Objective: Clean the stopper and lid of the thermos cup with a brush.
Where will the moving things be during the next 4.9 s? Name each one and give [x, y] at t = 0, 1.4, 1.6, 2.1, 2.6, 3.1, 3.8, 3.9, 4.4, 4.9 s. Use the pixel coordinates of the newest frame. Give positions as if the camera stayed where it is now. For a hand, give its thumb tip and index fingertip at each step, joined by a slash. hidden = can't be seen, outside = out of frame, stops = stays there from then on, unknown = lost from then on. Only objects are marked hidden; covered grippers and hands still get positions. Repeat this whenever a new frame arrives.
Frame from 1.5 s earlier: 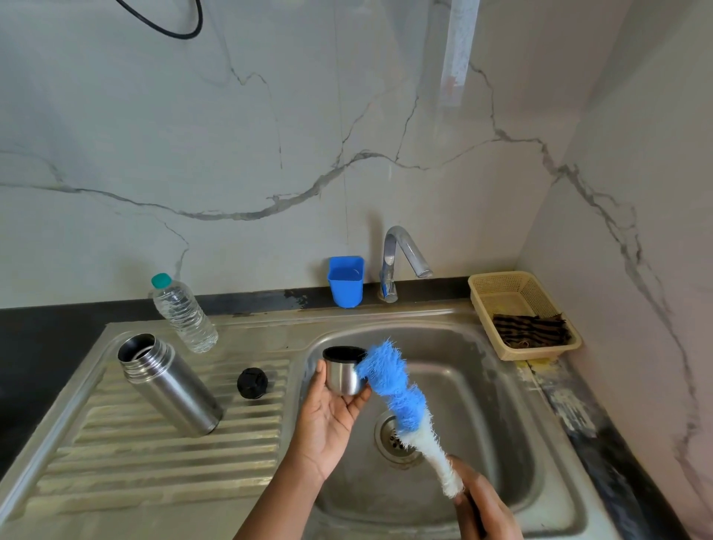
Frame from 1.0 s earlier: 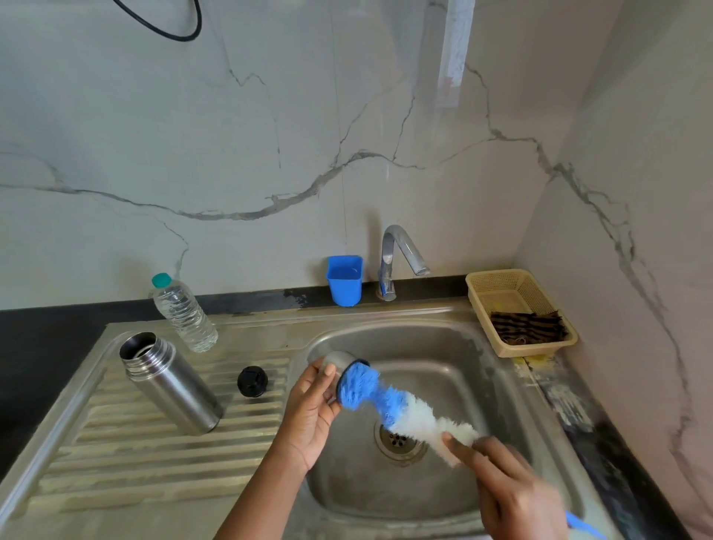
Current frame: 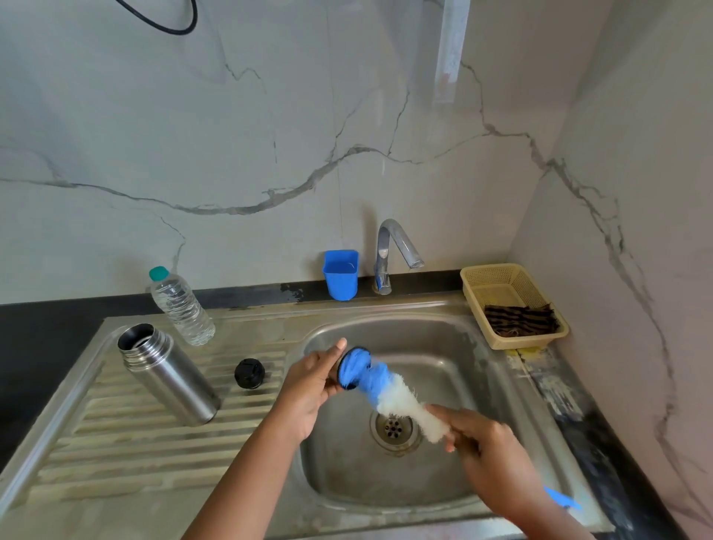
steel thermos lid cup: [346, 367] [349, 364] [352, 351] [349, 359] [349, 349] [323, 350] [327, 352] [342, 370] [344, 362] [327, 348]
blue and white bottle brush: [408, 406] [407, 406] [405, 394] [413, 397] [409, 402] [419, 408] [416, 408] [425, 400] [428, 383] [425, 402]
left hand: [345, 343]/[346, 358] [356, 351]/[341, 359] [348, 339]/[339, 348] [358, 347]/[341, 354] [363, 354]/[337, 331] [324, 344]/[300, 336] [364, 386]/[330, 318] [366, 385]/[335, 320] [364, 383]/[329, 318] [350, 376]/[318, 323]
right hand: [458, 442]/[413, 411] [460, 432]/[410, 414] [442, 435]/[420, 403] [474, 431]/[420, 397] [454, 444]/[422, 393] [459, 456]/[437, 421] [480, 455]/[437, 410] [479, 456]/[441, 404] [479, 444]/[449, 396] [476, 455]/[445, 409]

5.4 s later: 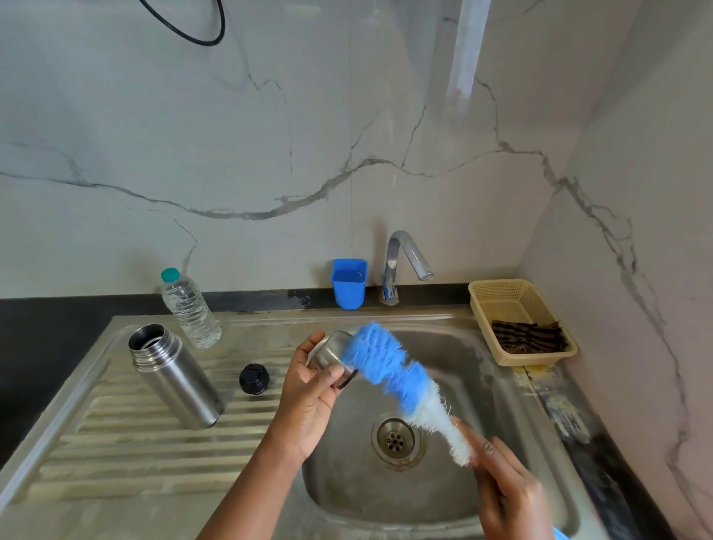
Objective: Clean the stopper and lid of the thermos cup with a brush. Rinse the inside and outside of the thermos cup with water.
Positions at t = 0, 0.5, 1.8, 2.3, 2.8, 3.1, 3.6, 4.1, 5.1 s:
steel thermos lid cup: [335, 356] [326, 405] [286, 398] [252, 421] [247, 431] [250, 437] stops
blue and white bottle brush: [432, 412] [402, 295] [365, 258] stops
steel thermos body: [177, 377] [177, 377] [177, 377] [177, 377] [177, 377] [177, 377] [172, 378] [230, 345] [356, 354]
left hand: [347, 374]/[329, 335] [330, 385]/[331, 404] [295, 393]/[288, 404] [269, 440]/[248, 407] [259, 447]/[227, 416] [200, 405]/[138, 392] [194, 395]/[161, 376] [250, 368]/[209, 333] [371, 369]/[344, 334]
right hand: [481, 465]/[452, 421] [443, 324]/[419, 282] [307, 338]/[293, 323] [247, 438]/[244, 408] [238, 440]/[243, 395] [190, 402]/[209, 344] [180, 399]/[191, 355] [238, 366]/[251, 324] [403, 297]/[403, 292]

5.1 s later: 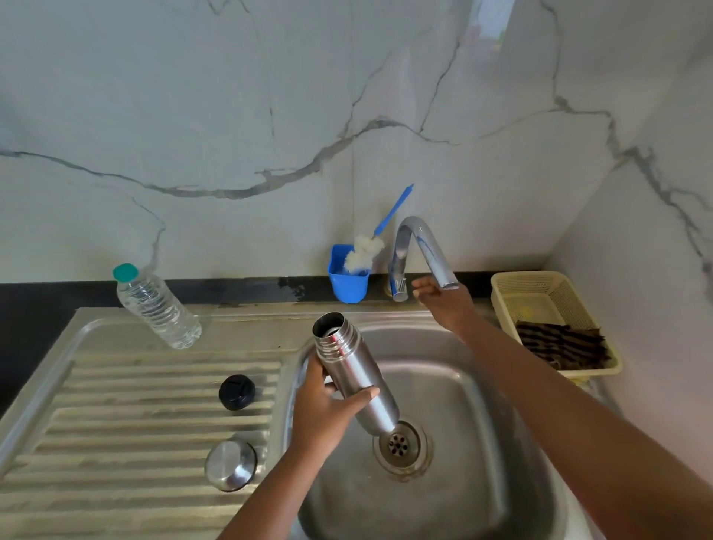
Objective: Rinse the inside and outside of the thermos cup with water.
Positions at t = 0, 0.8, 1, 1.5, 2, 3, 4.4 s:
steel thermos body: [356, 374] [363, 374] [363, 379] [369, 389] [381, 390] [430, 349] [440, 353]
left hand: [374, 393]/[341, 348] [381, 393]/[350, 352] [383, 398]/[353, 357] [389, 408]/[359, 371] [400, 409]/[373, 370] [447, 372]/[422, 323] [435, 387]/[394, 322]

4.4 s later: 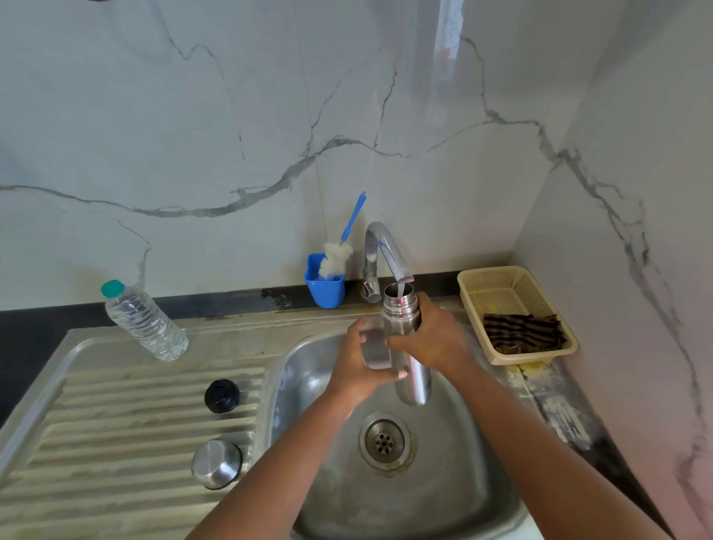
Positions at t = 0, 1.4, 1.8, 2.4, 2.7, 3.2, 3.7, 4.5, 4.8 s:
steel thermos body: [407, 344] [376, 430] [377, 445] [387, 427] [404, 379] [401, 363] [402, 360] [399, 336] [406, 349]
left hand: [404, 375]/[366, 320] [391, 406]/[372, 373] [395, 404]/[372, 388] [379, 354]/[376, 355] [393, 328]/[401, 313] [404, 326]/[394, 301] [418, 322]/[385, 277] [409, 312]/[397, 289] [404, 306]/[397, 285]
right hand: [388, 341]/[402, 310] [379, 379]/[400, 376] [379, 388]/[395, 398] [393, 379]/[419, 364] [388, 357]/[426, 302] [382, 345]/[408, 289] [385, 345]/[412, 293] [391, 350]/[410, 308] [386, 349]/[403, 323]

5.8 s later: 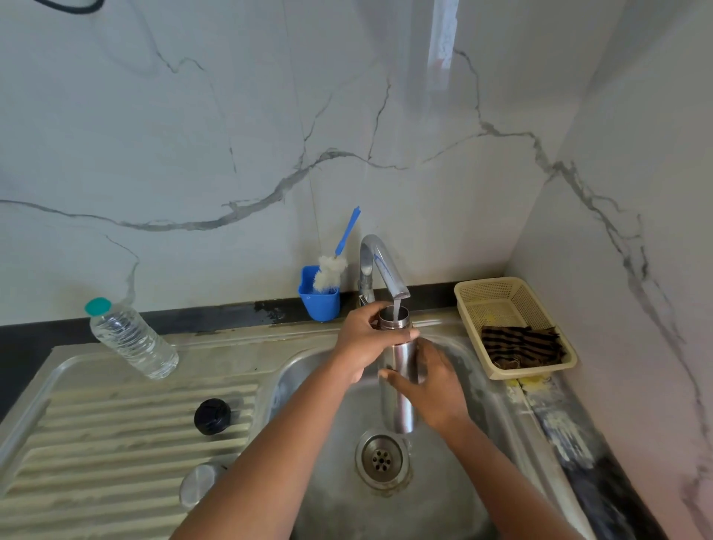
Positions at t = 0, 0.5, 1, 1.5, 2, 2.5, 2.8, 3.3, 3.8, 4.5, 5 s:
steel thermos body: [399, 371] [395, 360] [399, 364] [403, 354] [376, 351] [413, 381] [426, 372] [411, 390] [398, 366] [404, 374] [386, 357]
left hand: [418, 337]/[405, 314] [386, 305]/[377, 297] [416, 331]/[402, 319] [423, 331]/[395, 311] [367, 332]/[353, 326] [383, 370]/[410, 404] [387, 371]/[426, 421] [407, 336]/[404, 360] [416, 369]/[401, 330] [400, 384]/[381, 339] [400, 379]/[380, 329]
right hand: [381, 374]/[409, 341] [384, 386]/[404, 352] [379, 373]/[396, 353] [388, 373]/[418, 351] [412, 410]/[429, 368] [430, 394]/[453, 374] [420, 378]/[447, 353] [418, 468]/[449, 440] [387, 354]/[405, 319] [379, 358]/[391, 328] [372, 359]/[384, 322]

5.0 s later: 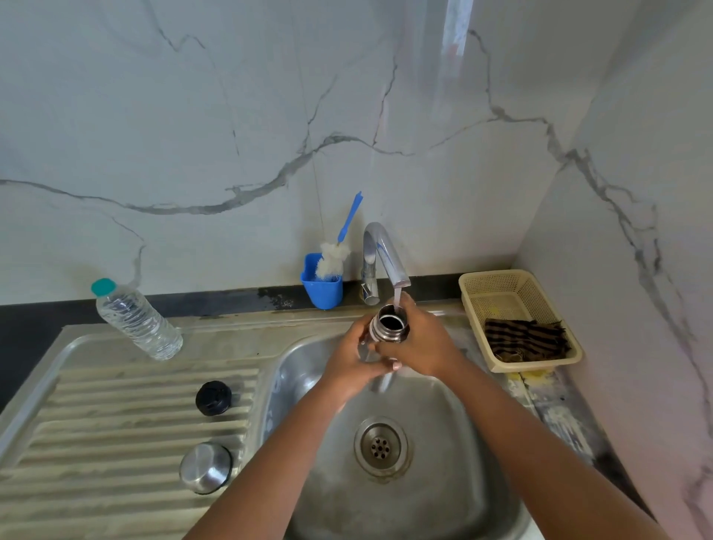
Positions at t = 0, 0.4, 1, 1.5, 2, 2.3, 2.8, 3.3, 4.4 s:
steel thermos body: [385, 345] [383, 366] [398, 357] [405, 352] [401, 350] [403, 347] [396, 335] [421, 339] [404, 347]
left hand: [399, 368]/[381, 318] [410, 343]/[401, 312] [398, 374]/[403, 333] [394, 348]/[381, 310] [415, 346]/[404, 306] [414, 341]/[406, 296] [411, 350]/[390, 315] [393, 350]/[406, 305] [394, 303]/[375, 294]
right hand: [371, 347]/[385, 311] [383, 314]/[406, 314] [442, 337]/[431, 360] [455, 359]/[428, 377] [421, 383]/[437, 368] [384, 356]/[399, 309] [385, 310]/[423, 271] [443, 354]/[451, 322] [448, 367]/[419, 387]

